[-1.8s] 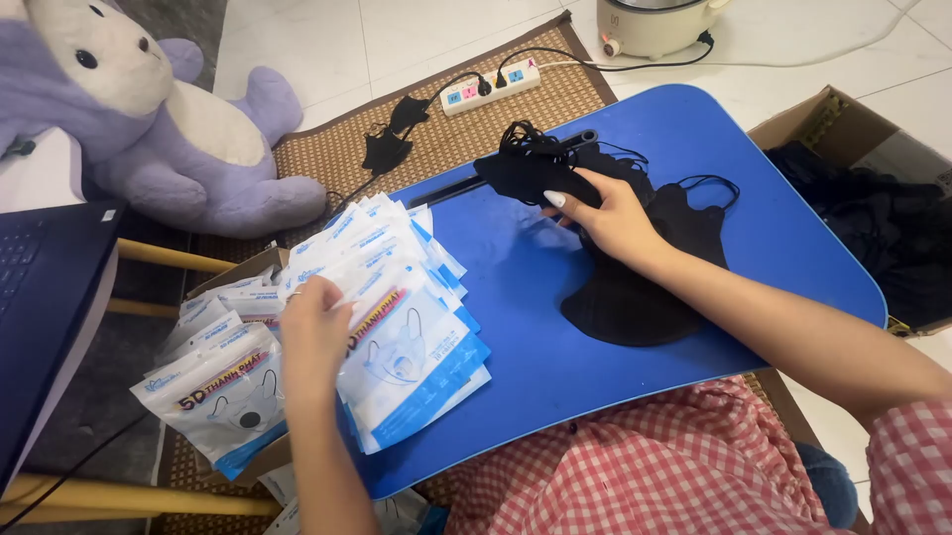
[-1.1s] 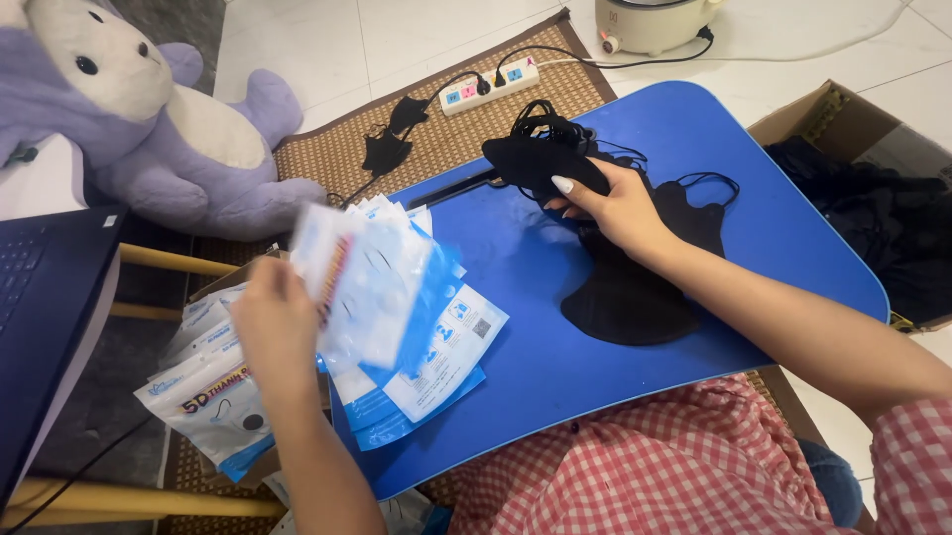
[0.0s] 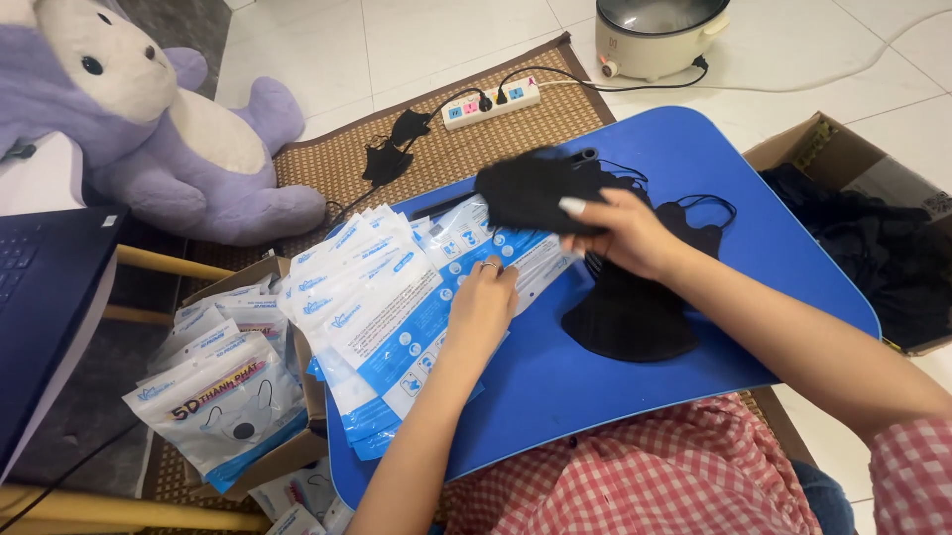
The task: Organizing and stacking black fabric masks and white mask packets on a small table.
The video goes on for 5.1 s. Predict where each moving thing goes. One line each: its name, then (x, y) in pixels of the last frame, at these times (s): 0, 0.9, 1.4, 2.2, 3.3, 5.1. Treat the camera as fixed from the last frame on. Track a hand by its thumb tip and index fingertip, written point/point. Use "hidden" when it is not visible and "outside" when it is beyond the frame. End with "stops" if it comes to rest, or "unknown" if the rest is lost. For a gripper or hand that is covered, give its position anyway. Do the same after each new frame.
white and blue mask packet: (498, 256) (472, 230) (507, 237) (507, 207) (229, 385) hidden
small stack of black masks: (535, 193) (537, 243) hidden hidden hidden hidden
left hand: (506, 288)/(510, 278) (502, 259)/(502, 236) (539, 271)/(544, 252) (515, 254)/(539, 227) (221, 400)/(149, 430) unknown
right hand: (567, 208)/(562, 216) (549, 246)/(536, 235) (525, 253)/(510, 236) (556, 241)/(535, 236) (602, 224)/(594, 196) (814, 273)/(821, 209)

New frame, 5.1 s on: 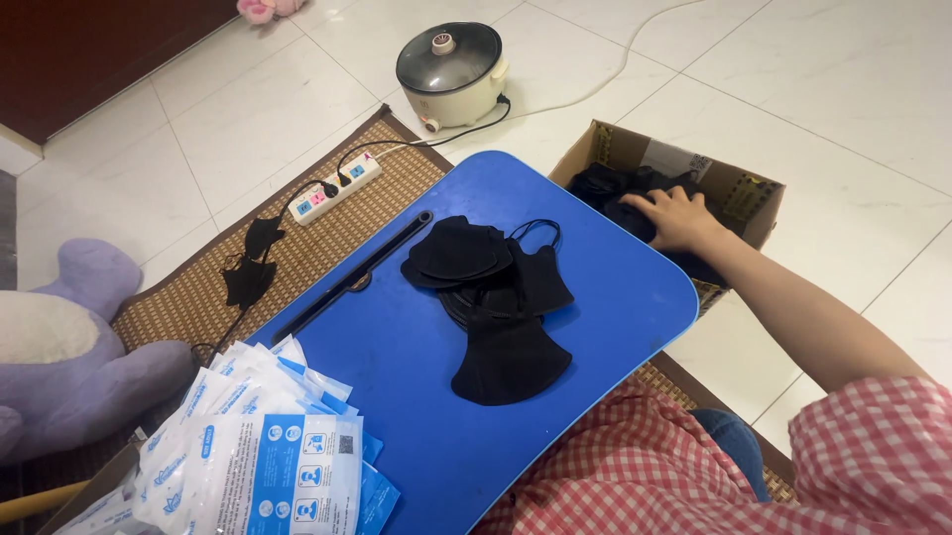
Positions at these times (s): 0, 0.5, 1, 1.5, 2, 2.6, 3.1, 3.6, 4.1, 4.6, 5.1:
large bunch of black masks: (654, 205) (651, 155) (553, 130) (420, 289) (390, 373) stops
black fabric mask: hidden hidden hidden hidden (413, 279) (344, 263) (377, 354) (281, 369) (287, 371) (295, 368) (295, 369)
black fabric mask: hidden hidden hidden hidden hidden hidden hidden (392, 344) (396, 322) (424, 272) (413, 285)
right hand: (642, 248)/(625, 196) (683, 162)/(696, 112) (616, 117)/(598, 71) (456, 198)/(478, 177) (431, 248)/(423, 243) (390, 245)/(383, 234) (371, 315)/(359, 300) (384, 355)/(368, 308) (393, 306)/(385, 299) (442, 198)/(429, 203) (399, 274)/(399, 261)

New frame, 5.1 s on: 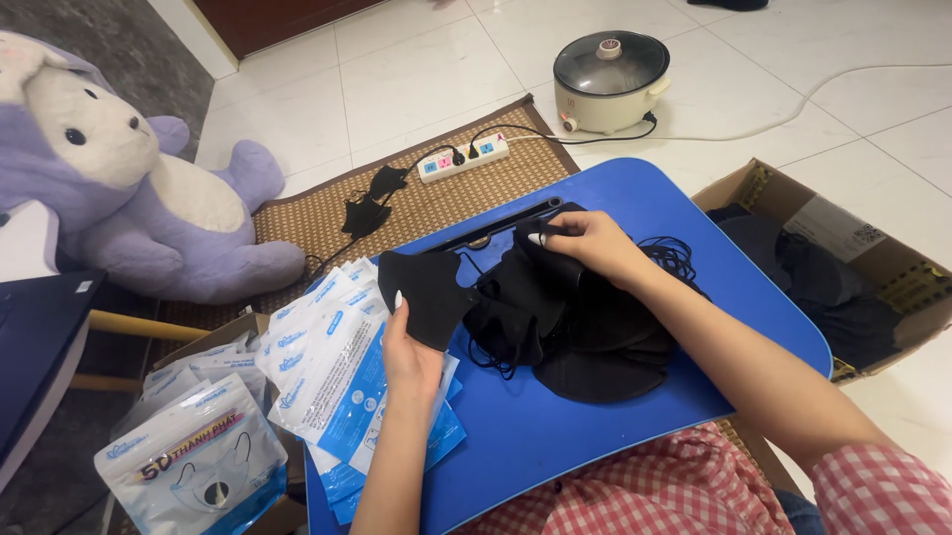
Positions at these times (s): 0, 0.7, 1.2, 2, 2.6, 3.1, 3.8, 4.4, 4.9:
black fabric mask: (547, 256) (494, 251) (463, 283) (386, 284) (391, 285) (394, 286) stops
black fabric mask: hidden hidden hidden hidden hidden hidden (523, 281) (529, 273) (545, 262)
left hand: (399, 295)/(410, 283) (421, 292)/(439, 275) (436, 295)/(456, 270) (372, 293)/(382, 282) (375, 292)/(387, 279) (378, 294)/(389, 282) (380, 293)/(393, 281) stops
right hand: (539, 241)/(540, 231) (523, 265)/(519, 285) (513, 305)/(486, 326) (521, 305)/(501, 259) (517, 275)/(506, 264) (533, 246)/(540, 220) (546, 326)/(520, 279) (540, 290)/(526, 278) (559, 233)/(549, 220)

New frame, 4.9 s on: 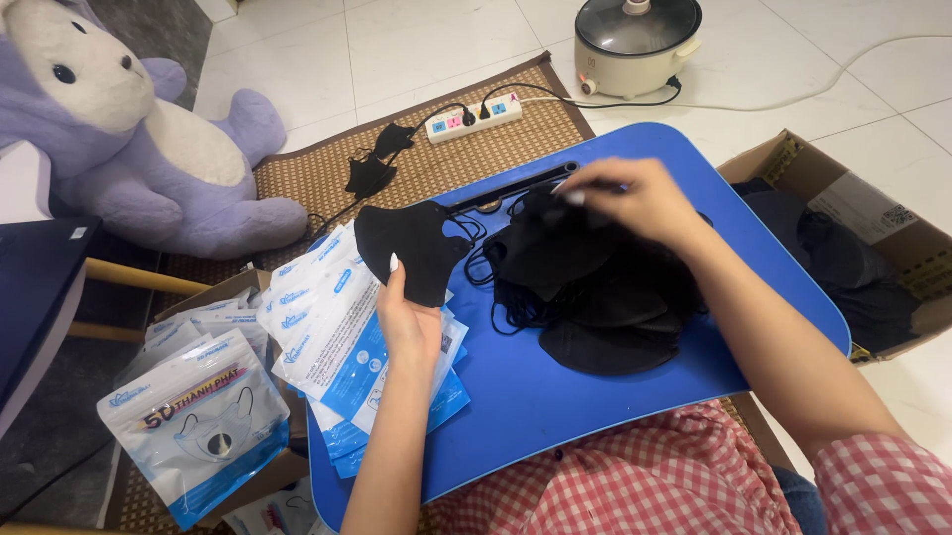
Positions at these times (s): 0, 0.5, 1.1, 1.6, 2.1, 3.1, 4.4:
black fabric mask: (411, 248) (424, 248) (450, 249) hidden hidden hidden hidden
black fabric mask: (562, 230) (567, 219) (521, 259) (497, 258) (390, 241) (438, 236) (441, 245)
black fabric mask: hidden hidden hidden hidden (542, 249) (567, 232) (568, 191)
left hand: (394, 252)/(406, 243) (405, 250)/(417, 241) (452, 261)/(463, 249) (476, 266)/(488, 259) (389, 250)/(392, 232) (430, 250)/(430, 230) (426, 254)/(435, 235)
right hand: (580, 200)/(570, 185) (577, 186)/(561, 171) (537, 235)/(533, 233) (525, 245)/(523, 239) (558, 258)/(538, 215) (599, 236)/(566, 227) (581, 191)/(578, 185)

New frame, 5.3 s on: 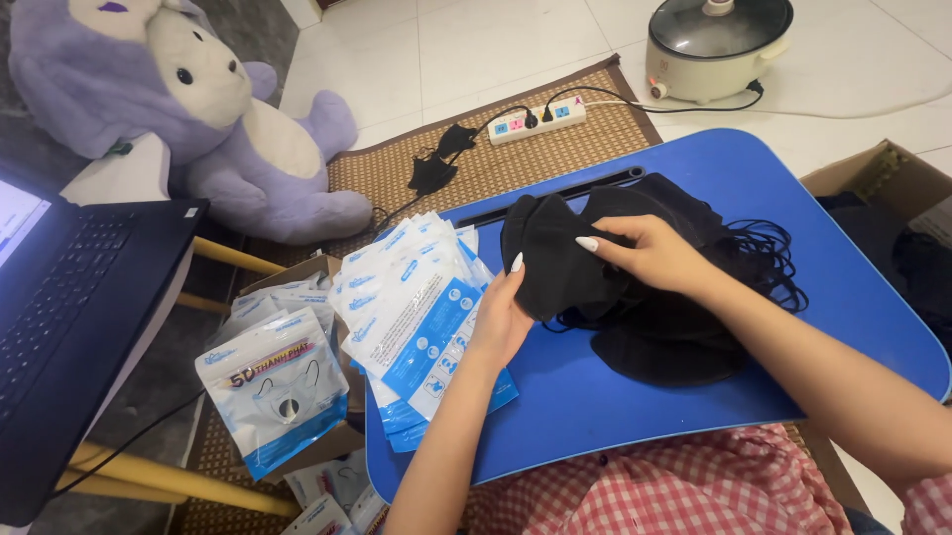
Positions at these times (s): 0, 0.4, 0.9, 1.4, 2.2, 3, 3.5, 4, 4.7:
black fabric mask: (562, 260) (548, 257) (458, 245) (458, 252) (466, 254) (495, 258) hidden hidden hidden
black fabric mask: hidden hidden (584, 260) (584, 260) (596, 170) (566, 276) (555, 282) (534, 272) (456, 254)
left hand: (522, 261)/(540, 243) (535, 267)/(549, 257) (456, 252)/(455, 243) (466, 250)/(462, 236) (470, 250)/(465, 242) (506, 253)/(518, 244) (542, 279)/(549, 266) (537, 279)/(533, 243) (457, 256)/(447, 249)
right hand: (587, 242)/(579, 246) (576, 245)/(564, 237) (617, 192)/(608, 176) (616, 295)/(574, 256) (630, 184)/(624, 165) (591, 248)/(581, 240) (577, 259)/(578, 253) (566, 261)/(541, 216) (625, 186)/(606, 168)

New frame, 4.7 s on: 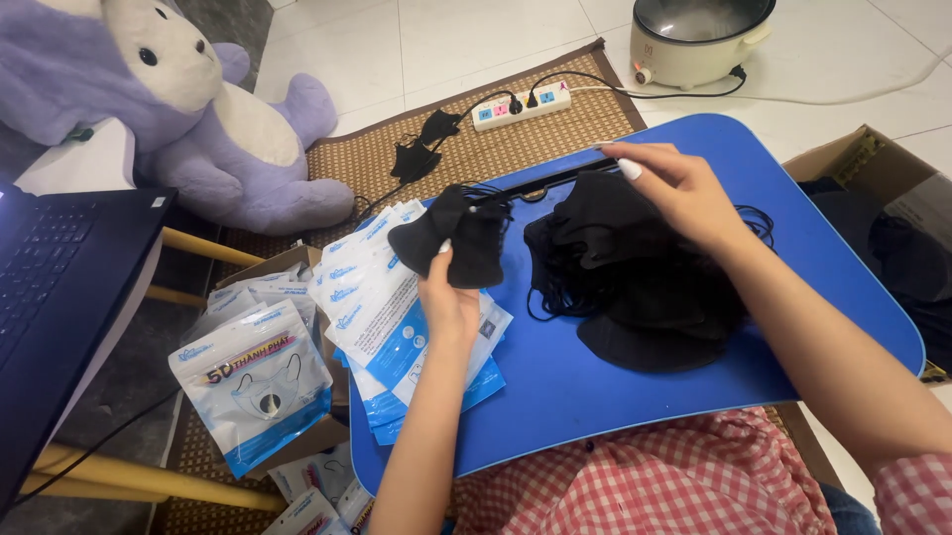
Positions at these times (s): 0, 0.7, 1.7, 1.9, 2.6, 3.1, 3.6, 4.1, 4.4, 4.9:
black fabric mask: (613, 218) (607, 214) (615, 169) (616, 168) (583, 180) (500, 234) (497, 251) hidden hidden hidden
black fabric mask: hidden hidden hidden hidden hidden hidden (564, 156) (495, 238) (489, 237) (478, 232)
left hand: (451, 242)/(441, 236) (452, 240)/(444, 234) (457, 240)/(447, 234) (458, 242)/(449, 236) (464, 241)/(455, 237) (492, 242)/(493, 231) (480, 240)/(497, 227) (472, 245)/(495, 228) (487, 240)/(486, 231) (466, 239)/(462, 237)
right hand: (625, 171)/(605, 153) (611, 237)/(621, 171) (610, 198)/(612, 181) (620, 185)/(615, 160) (626, 165)/(615, 158) (552, 284)/(521, 272) (581, 222)/(562, 189) (547, 283)/(516, 267) (546, 266)/(526, 245) (599, 231)/(606, 189)

